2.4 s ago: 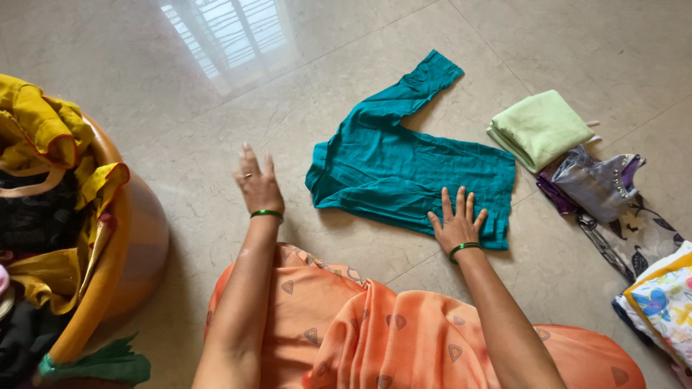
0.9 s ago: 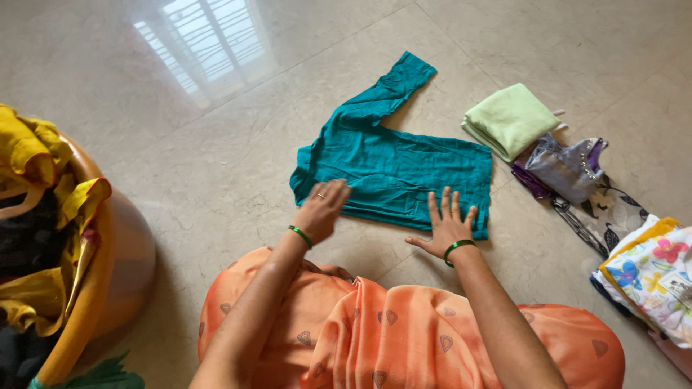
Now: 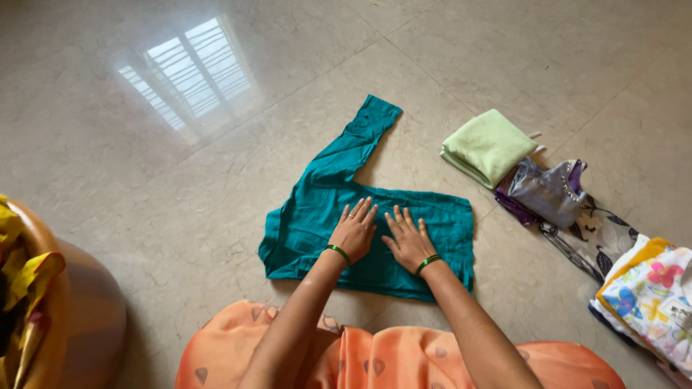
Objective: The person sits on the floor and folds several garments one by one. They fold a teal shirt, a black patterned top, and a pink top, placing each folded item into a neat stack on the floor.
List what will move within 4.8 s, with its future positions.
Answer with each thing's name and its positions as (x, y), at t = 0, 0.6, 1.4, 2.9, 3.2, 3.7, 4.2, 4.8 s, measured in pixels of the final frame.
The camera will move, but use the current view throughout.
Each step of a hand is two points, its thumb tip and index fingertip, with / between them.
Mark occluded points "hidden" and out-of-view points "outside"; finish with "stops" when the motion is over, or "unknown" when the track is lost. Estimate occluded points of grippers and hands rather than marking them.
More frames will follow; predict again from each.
teal shirt: (368, 232) (368, 232) (360, 222) (364, 221) (364, 222) (364, 238) (355, 237) (345, 241)
left hand: (372, 228)/(375, 205) (328, 201)/(325, 181) (293, 180)/(290, 175) (291, 170)/(286, 167) (312, 174)/(308, 164) (294, 203)/(294, 194) (300, 219)/(294, 207) (293, 224)/(292, 219)
right hand: (383, 238)/(387, 213) (429, 206)/(431, 185) (440, 200)/(440, 188) (451, 195)/(452, 183) (443, 200)/(443, 191) (454, 227)/(448, 221) (364, 202)/(339, 190) (359, 212)/(360, 204)

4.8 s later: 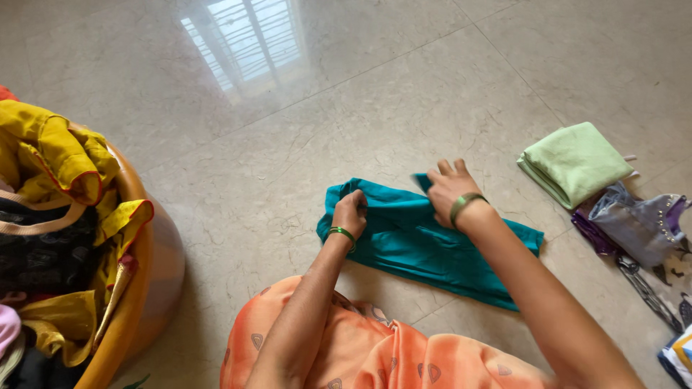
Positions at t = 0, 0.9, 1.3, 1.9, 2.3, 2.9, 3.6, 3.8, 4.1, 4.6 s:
teal shirt: (424, 240) (429, 240) (427, 241) (428, 241) (428, 241) (428, 243) (430, 252) (432, 250) (431, 260) (434, 270)
left hand: (361, 209)/(363, 204) (366, 205)/(365, 184) (361, 202)/(363, 171) (366, 194)/(371, 166) (388, 208)/(387, 180) (372, 217)/(392, 200) (397, 242)/(402, 220) (425, 309)/(433, 272) (414, 295)/(420, 285) (396, 331)/(406, 328)
right hand: (445, 212)/(446, 203) (529, 237)/(546, 242) (526, 247)/(552, 242) (523, 231)/(552, 217) (482, 239)/(500, 216) (412, 326)/(391, 310) (434, 314)/(430, 303) (447, 292)/(449, 280) (450, 314)/(459, 294) (444, 348)/(434, 339)

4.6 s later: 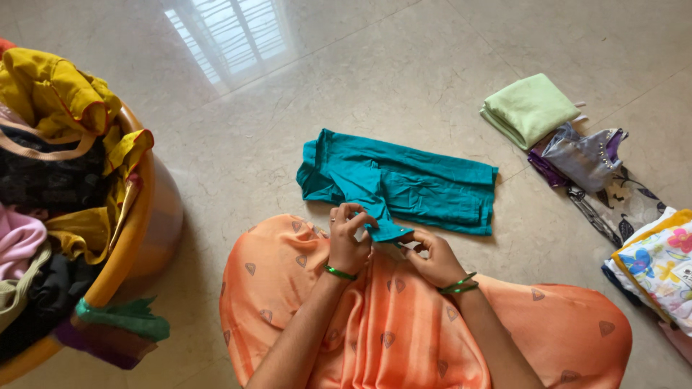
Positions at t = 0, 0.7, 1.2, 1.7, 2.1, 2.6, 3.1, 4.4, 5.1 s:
left hand: (366, 234)/(373, 226) (353, 217)/(337, 205) (357, 215)/(337, 198) (348, 254)/(351, 211) (355, 258)/(371, 238) (361, 250)/(344, 218) (361, 258)/(366, 241) (380, 256)/(375, 230) (334, 160)/(345, 147)
right hand: (409, 250)/(400, 243) (384, 260)/(380, 244) (402, 251)/(380, 232) (398, 242)/(387, 223) (387, 239)/(395, 222) (391, 235)/(393, 227) (392, 254)/(398, 228) (378, 270)/(383, 235) (463, 173)/(460, 173)

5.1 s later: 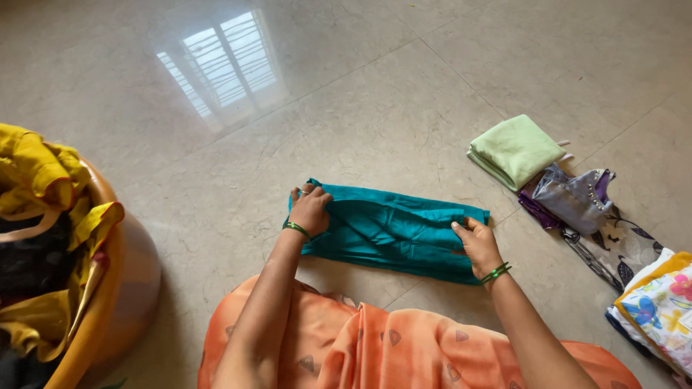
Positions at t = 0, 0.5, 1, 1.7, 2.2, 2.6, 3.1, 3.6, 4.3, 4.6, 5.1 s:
teal shirt: (389, 232) (385, 229) (383, 228) (385, 228) (382, 227) (382, 227) (382, 227) (382, 227) (382, 227) (382, 230) (376, 227)
left hand: (321, 214)/(332, 200) (331, 194)/(335, 186) (332, 190)/(330, 188) (340, 184)/(340, 177) (401, 221)/(402, 194) (362, 205)/(338, 181) (398, 226)/(392, 197) (412, 244)/(411, 214) (412, 245)/(410, 216) (412, 245)/(411, 216) (431, 255)/(436, 229)
right hand: (455, 224)/(451, 223) (446, 222)/(456, 208) (446, 211)/(451, 210) (453, 222)/(466, 214) (410, 224)/(418, 201) (405, 232)/(414, 205) (438, 219)/(454, 202) (438, 217)/(487, 216) (444, 223)/(479, 219) (445, 230)/(460, 223) (441, 232)/(455, 210)

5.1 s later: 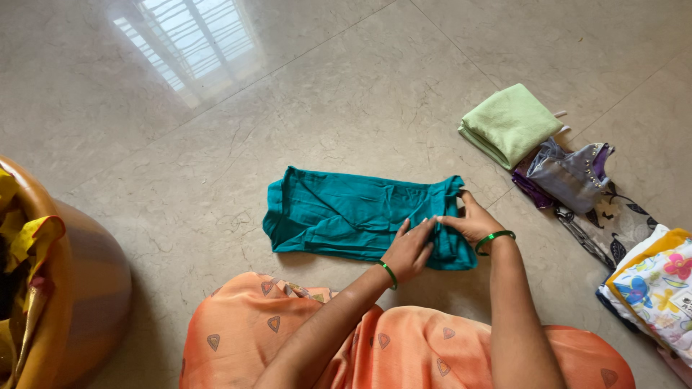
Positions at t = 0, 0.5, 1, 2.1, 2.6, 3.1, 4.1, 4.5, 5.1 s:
teal shirt: (370, 218) (354, 214) (351, 214) (350, 210) (352, 212) (352, 211) (351, 202) stops
left hand: (429, 247)/(434, 219) (415, 225)/(405, 197) (392, 206)/(388, 190) (391, 211)/(395, 191) (400, 214)/(405, 213) (399, 213)/(407, 213) (403, 174)/(401, 150) (399, 175)/(384, 139) (412, 227)/(406, 198)
right hand: (440, 220)/(454, 194) (438, 212)/(431, 191) (402, 210)/(411, 185) (412, 217)/(408, 210) (431, 218)/(427, 210) (420, 217)/(422, 212) (407, 205)/(419, 188) (399, 205)/(411, 184) (432, 204)/(441, 186)

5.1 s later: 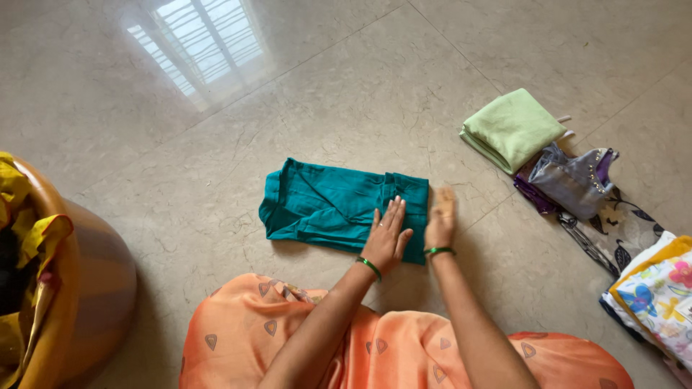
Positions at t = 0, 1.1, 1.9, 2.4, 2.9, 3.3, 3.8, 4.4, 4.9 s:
teal shirt: (346, 210) (393, 219) (364, 224) (366, 230) (378, 219) (375, 208) (378, 206) (377, 222) (377, 222)
left hand: (409, 231)/(403, 202) (387, 219)/(389, 200) (375, 205)/(377, 200) (389, 198)/(378, 181) (373, 196)/(368, 180) (357, 187)/(356, 176) (361, 191)/(352, 175) (373, 203)/(374, 177) (384, 236)/(386, 207)
right hand: (430, 208)/(439, 190) (454, 201)/(470, 199) (375, 225)/(380, 217) (366, 254)/(360, 233) (383, 212)/(377, 199) (375, 279)/(383, 279) (418, 208)/(420, 192) (380, 241)/(384, 209) (422, 218)/(418, 203)

